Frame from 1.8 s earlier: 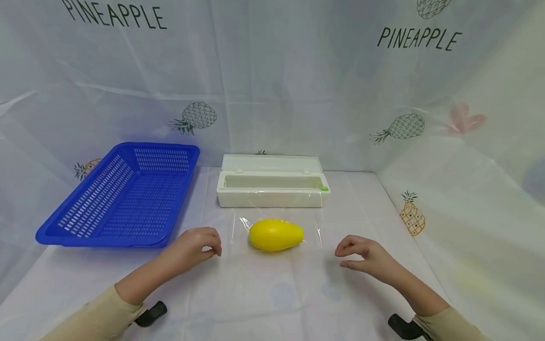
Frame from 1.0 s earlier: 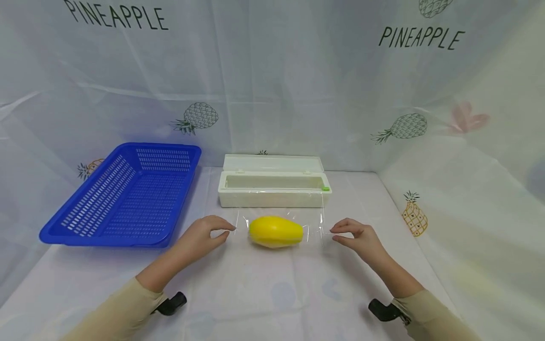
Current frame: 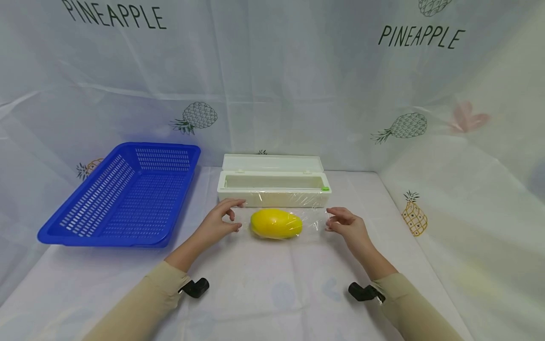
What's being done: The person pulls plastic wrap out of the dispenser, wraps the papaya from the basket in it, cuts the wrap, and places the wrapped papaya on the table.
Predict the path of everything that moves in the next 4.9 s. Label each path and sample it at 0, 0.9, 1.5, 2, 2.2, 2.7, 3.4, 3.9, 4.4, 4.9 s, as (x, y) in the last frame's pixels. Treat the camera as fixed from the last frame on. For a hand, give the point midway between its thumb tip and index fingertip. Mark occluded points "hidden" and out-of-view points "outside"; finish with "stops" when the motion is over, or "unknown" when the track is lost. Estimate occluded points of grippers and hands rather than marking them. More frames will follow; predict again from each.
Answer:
yellow papaya: (276, 224) (275, 217) (275, 215) (275, 215) (275, 216) (274, 219) (273, 217) (274, 215) (274, 214) (273, 211)
clear plastic wrap sheet: (280, 220) (279, 215) (279, 214) (278, 214) (278, 215) (276, 217) (274, 215) (275, 214) stops
left hand: (243, 215) (242, 202) (246, 200) (245, 207) (244, 206) (245, 208) (260, 213) (271, 217) (271, 213) (270, 213)
right hand: (331, 218) (326, 211) (321, 212) (318, 219) (318, 217) (295, 215) (276, 218) stops

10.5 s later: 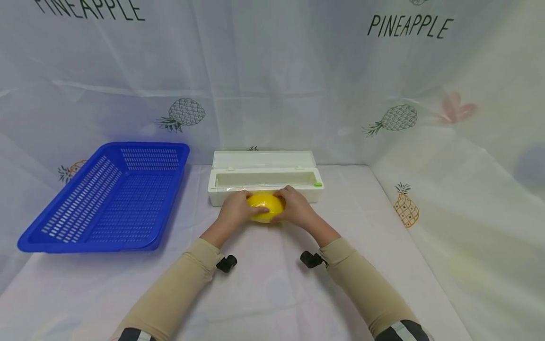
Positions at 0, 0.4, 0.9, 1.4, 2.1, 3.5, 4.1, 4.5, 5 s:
clear plastic wrap sheet: (266, 206) (266, 206) (264, 203) (258, 206) (264, 203) (284, 205) stops
left hand: (261, 205) (262, 206) (261, 206) (260, 206) (258, 205) (300, 185) (319, 183) (322, 186) (318, 187)
right hand: (273, 209) (274, 213) (275, 210) (273, 210) (279, 211) (318, 189) stops

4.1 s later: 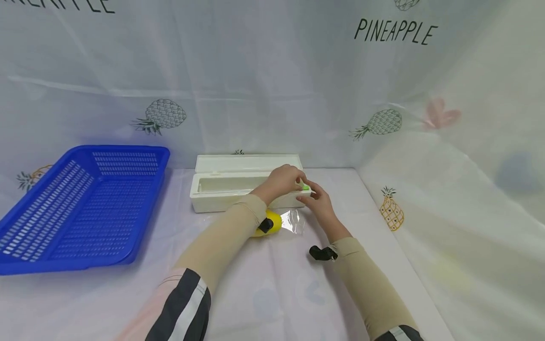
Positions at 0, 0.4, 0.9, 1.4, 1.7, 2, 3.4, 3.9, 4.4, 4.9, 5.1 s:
green slide cutter: (305, 188) (306, 189) (304, 188) (291, 190) (285, 190) (270, 190) (224, 192) (205, 192) (194, 193) (195, 194) hidden
left hand: (306, 187) (309, 190) (306, 192) (293, 194) (287, 194) (270, 194) (223, 195) (206, 191) (196, 194) (211, 192) (227, 192)

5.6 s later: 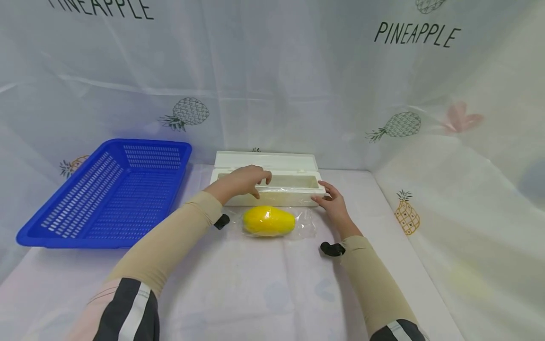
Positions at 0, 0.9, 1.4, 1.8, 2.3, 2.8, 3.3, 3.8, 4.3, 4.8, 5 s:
right hand: (318, 189) (319, 183) (286, 185) (273, 192) (274, 194) (269, 202) stops

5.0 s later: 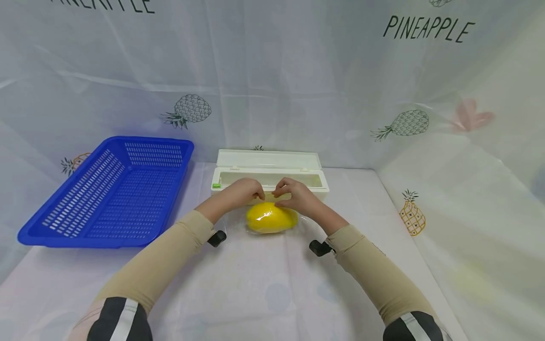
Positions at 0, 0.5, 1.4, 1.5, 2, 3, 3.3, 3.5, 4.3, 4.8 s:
clear plastic wrap sheet: (272, 215) (272, 215) (274, 214) (275, 214) (274, 215) (272, 211) (271, 213) (271, 216) (272, 225) (272, 230)
left hand: (261, 200) (269, 215) (270, 214) (270, 214) (271, 213) (262, 217) (262, 209) (262, 205) (269, 222) (276, 230)
right hand: (274, 202) (275, 201) (279, 203) (278, 204) (276, 207) (272, 212) (272, 214) (272, 217) (275, 236) (283, 244)

